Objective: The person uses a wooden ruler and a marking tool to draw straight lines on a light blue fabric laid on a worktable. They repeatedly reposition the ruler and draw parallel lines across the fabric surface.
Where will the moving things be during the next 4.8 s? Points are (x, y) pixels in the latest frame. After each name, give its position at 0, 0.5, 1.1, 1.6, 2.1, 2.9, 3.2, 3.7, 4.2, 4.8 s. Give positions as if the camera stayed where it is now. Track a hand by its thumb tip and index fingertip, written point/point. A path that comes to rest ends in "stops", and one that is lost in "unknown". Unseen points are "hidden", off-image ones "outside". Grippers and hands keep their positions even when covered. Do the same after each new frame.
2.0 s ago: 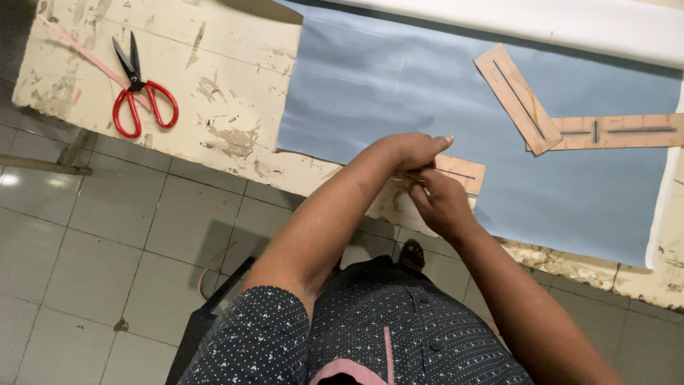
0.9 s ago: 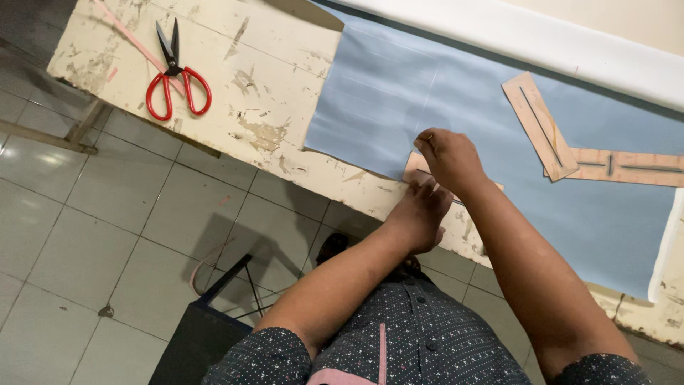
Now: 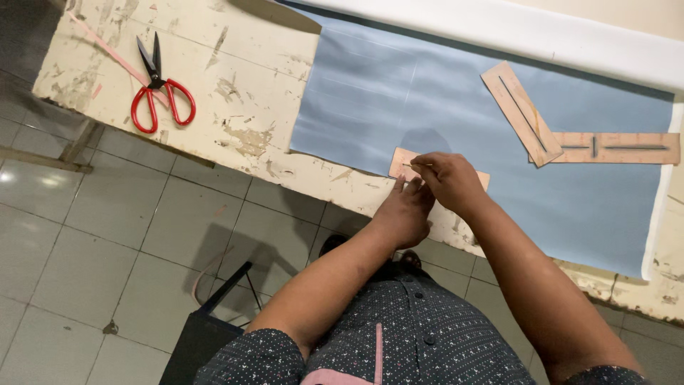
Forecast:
short slotted wooden ruler: (438, 174) (438, 174) (438, 176) (448, 142) stops
small gold marking tool: (418, 164) (480, 183) (466, 174) hidden hidden hidden hidden hidden hidden (403, 127)
left hand: (429, 223)/(432, 187) (420, 224)/(424, 184) (414, 229)/(414, 190) (432, 210)/(440, 179) (439, 205)/(439, 168) (434, 204)/(433, 164) (435, 204)/(434, 163) (436, 203)/(437, 162) (434, 204)/(437, 163) (439, 207)/(438, 168)
right hand: (419, 167)/(415, 162) (480, 186)/(481, 184) (453, 192)/(468, 175) (482, 147)/(481, 149) (484, 148)/(486, 146) (478, 146)/(485, 149) (478, 146)/(485, 146) (479, 146)/(487, 143) (488, 111)/(482, 114) (398, 134)/(398, 134)

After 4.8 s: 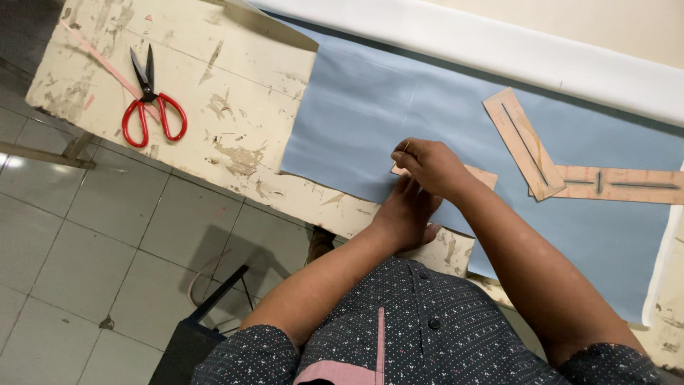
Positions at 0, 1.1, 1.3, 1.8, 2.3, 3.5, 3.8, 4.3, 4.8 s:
short slotted wooden ruler: (447, 173) (447, 173) (447, 173) (447, 173) (447, 173) (447, 173) (444, 163) (452, 142) (448, 146)
slotted wooden ruler with yellowish streak: (524, 144) (524, 144) (524, 144) (524, 144) (524, 144) (521, 152) (582, 196) (588, 196) (588, 196)
long wooden ruler with cross slot: (613, 184) (613, 184) (613, 184) (613, 184) (613, 184) (612, 188) (658, 213) stops
small gold marking tool: (402, 149) hidden hidden hidden hidden hidden hidden (505, 165) hidden
left hand: (435, 232)/(436, 192) (434, 230)/(444, 187) (431, 231)/(442, 188) (430, 231)/(439, 188) (431, 231)/(439, 189) (422, 237)/(431, 198) (426, 219)/(432, 182) (432, 198)/(438, 160) (436, 200)/(438, 163)
right hand: (396, 156)/(397, 155) (491, 176)/(491, 172) (498, 180)/(499, 176) (500, 184)/(501, 183) (496, 196)/(497, 194) (499, 180)/(507, 161) (540, 211)/(554, 195) (486, 169)/(504, 144) (486, 175)/(496, 151)

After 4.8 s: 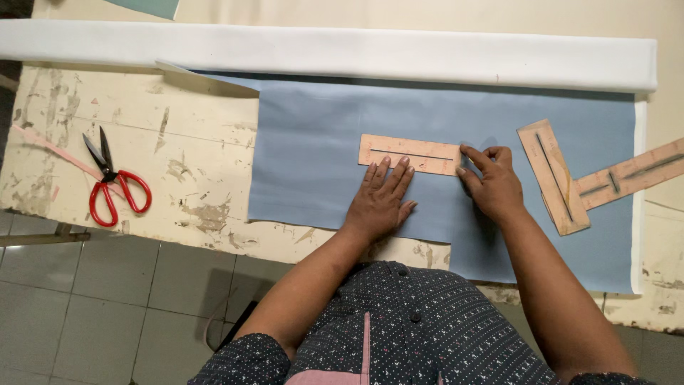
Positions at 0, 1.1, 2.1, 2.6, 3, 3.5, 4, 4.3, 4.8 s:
small gold marking tool: hidden hidden (473, 159) (438, 153) (408, 147) (370, 140) (368, 139) hidden hidden
right hand: (458, 170)/(462, 145) (461, 168)/(466, 142) (457, 168)/(463, 142) (461, 159)/(467, 137) (394, 140)/(392, 137) (361, 149)/(365, 148) (357, 146)/(362, 146) (361, 127)/(366, 127) (373, 124)/(374, 122)

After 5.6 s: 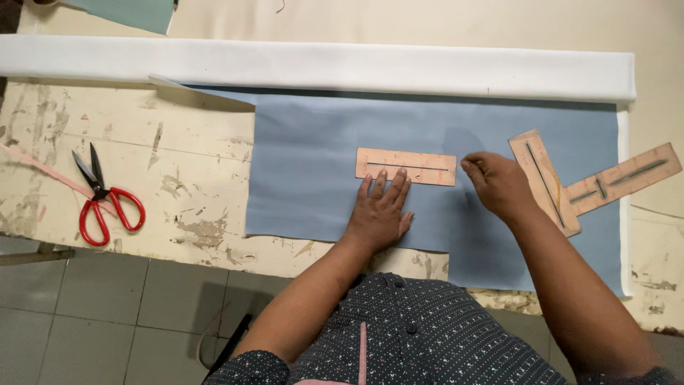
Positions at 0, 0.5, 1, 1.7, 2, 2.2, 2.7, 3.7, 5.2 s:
short slotted wooden ruler: (406, 167) (406, 167) (406, 167) (414, 132) (410, 131) (409, 132) (409, 133) (402, 125) (402, 125)
small gold marking tool: hidden (461, 171) (465, 157) (471, 137) (469, 138) hidden hidden (444, 107) hidden
left hand: (410, 214)/(406, 178) (410, 214)/(407, 179) (415, 214)/(409, 180) (428, 185)/(419, 145) stops
right hand: (463, 163)/(465, 159) (462, 169)/(462, 166) (405, 163)/(406, 159) (447, 152)/(464, 119) (445, 151)/(460, 119) (444, 151)/(460, 120) (450, 150)/(460, 117) (431, 110)/(430, 106) (376, 106)/(379, 105)

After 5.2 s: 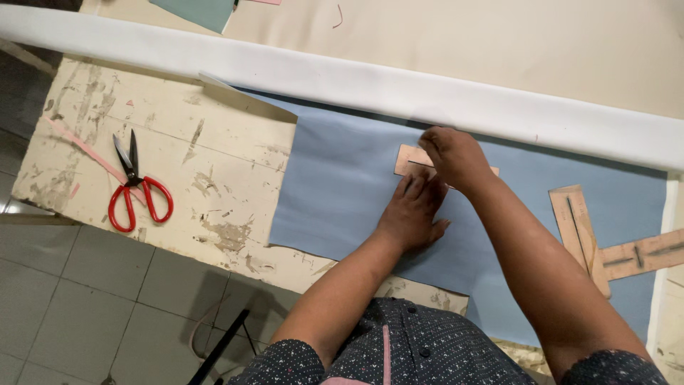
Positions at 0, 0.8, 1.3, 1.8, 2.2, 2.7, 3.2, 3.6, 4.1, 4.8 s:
short slotted wooden ruler: (446, 171) (446, 171) (446, 171) (446, 171) (446, 171) (430, 186) (493, 267) outside outside outside
slotted wooden ruler with yellowish streak: (580, 243) (580, 243) (580, 243) (580, 243) (580, 243) (580, 243) (615, 252) (620, 238) stops
long wooden ruler with cross slot: (652, 253) (652, 253) (652, 253) (652, 253) (652, 253) (652, 253) outside (683, 239) stops
small gold marking tool: hidden hidden (495, 180) (404, 160) (461, 220) hidden hidden hidden hidden hidden
left hand: (448, 223)/(444, 181) (438, 225)/(437, 185) (436, 226)/(435, 187) (433, 237)/(435, 200) (402, 226)/(403, 188) (389, 210)/(391, 171) (412, 251)/(406, 209) (483, 344)/(491, 302) (450, 298)/(445, 265) (445, 297)/(444, 273)
right hand: (414, 136)/(416, 134) (496, 187)/(497, 185) (495, 178)/(494, 176) (399, 162)/(399, 158) (457, 230)/(463, 219) (464, 291)/(491, 281) (548, 258)/(567, 241) (508, 325)/(530, 286) (545, 318)/(570, 300) (541, 331)/(560, 305)

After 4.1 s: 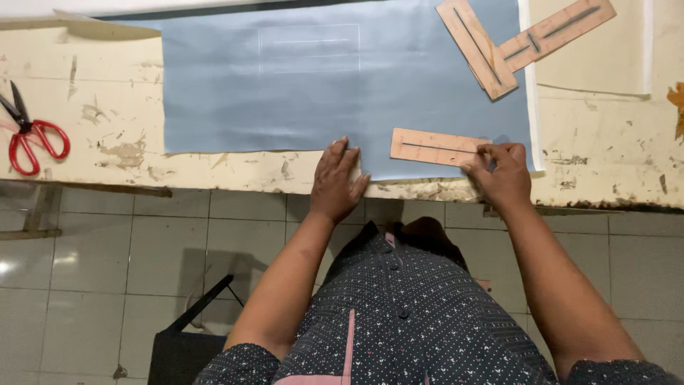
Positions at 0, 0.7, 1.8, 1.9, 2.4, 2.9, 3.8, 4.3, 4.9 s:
short slotted wooden ruler: (440, 149) (440, 167) (423, 172) (422, 173) (427, 172) (428, 169) (427, 167) (429, 166) (420, 165)
left hand: (369, 172)/(358, 144) (367, 174)/(360, 152) (368, 170)/(367, 154) (368, 171)/(367, 154) (367, 171)/(365, 156) (366, 173)/(365, 156) (366, 175)/(364, 159) (363, 178)/(364, 160) (433, 200)/(434, 163)
right hand: (455, 162)/(475, 141) (452, 174)/(464, 145) (458, 168)/(460, 145) (457, 168)/(460, 144) (458, 170)/(460, 148) (458, 170)/(460, 148) (458, 172)/(460, 152) (457, 173)/(459, 153) (463, 159)/(466, 146)

